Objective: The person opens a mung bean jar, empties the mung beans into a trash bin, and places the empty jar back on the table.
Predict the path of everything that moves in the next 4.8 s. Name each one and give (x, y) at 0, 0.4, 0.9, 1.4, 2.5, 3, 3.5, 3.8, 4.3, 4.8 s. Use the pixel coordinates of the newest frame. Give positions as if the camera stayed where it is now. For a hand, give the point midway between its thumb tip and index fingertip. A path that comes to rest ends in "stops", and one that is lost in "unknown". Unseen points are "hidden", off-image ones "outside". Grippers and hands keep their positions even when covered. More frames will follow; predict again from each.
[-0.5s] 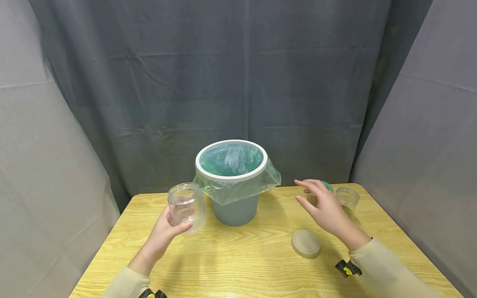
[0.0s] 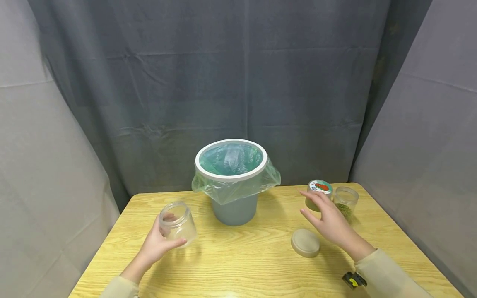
empty clear jar: (178, 224) (172, 233) (171, 236) (169, 237) stops
left hand: (188, 223) (182, 232) (181, 235) (178, 238) (170, 228) (170, 217) (183, 211) (193, 206) (206, 208) (218, 216)
right hand: (306, 199) (308, 206) (306, 213) (306, 214) (307, 216) (308, 214) (311, 207) (312, 201) (312, 193) (312, 187)

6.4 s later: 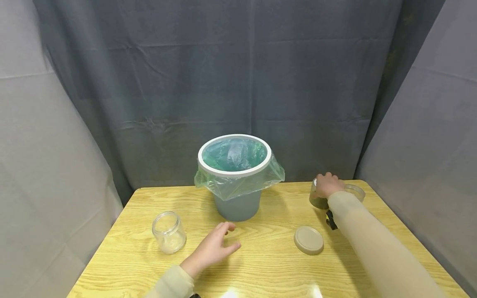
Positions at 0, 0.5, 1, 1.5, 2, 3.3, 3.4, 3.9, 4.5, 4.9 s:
mung bean jar with printed lid: (321, 193) (321, 192) (320, 192) (315, 185) (309, 177) (281, 188) (277, 192) (261, 212) (254, 221) (253, 223)
left hand: (246, 234) (246, 234) (247, 235) (245, 224) (245, 212) (241, 199) (244, 201) (256, 213) (263, 221) (261, 224)
right hand: (320, 188) (321, 185) (320, 184) (314, 176) (309, 168) (280, 180) (276, 183) (259, 204) (252, 214) (251, 216)

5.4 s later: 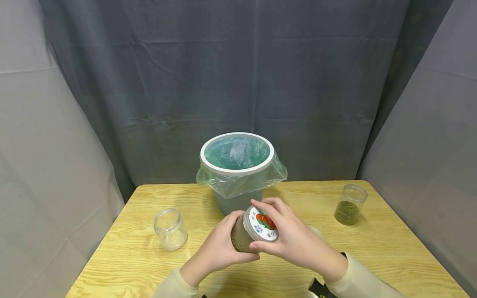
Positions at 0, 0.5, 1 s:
mung bean jar with printed lid: (253, 230) (254, 237) (255, 255)
left hand: (262, 232) (262, 240) (262, 254)
right hand: (257, 220) (258, 228) (261, 243)

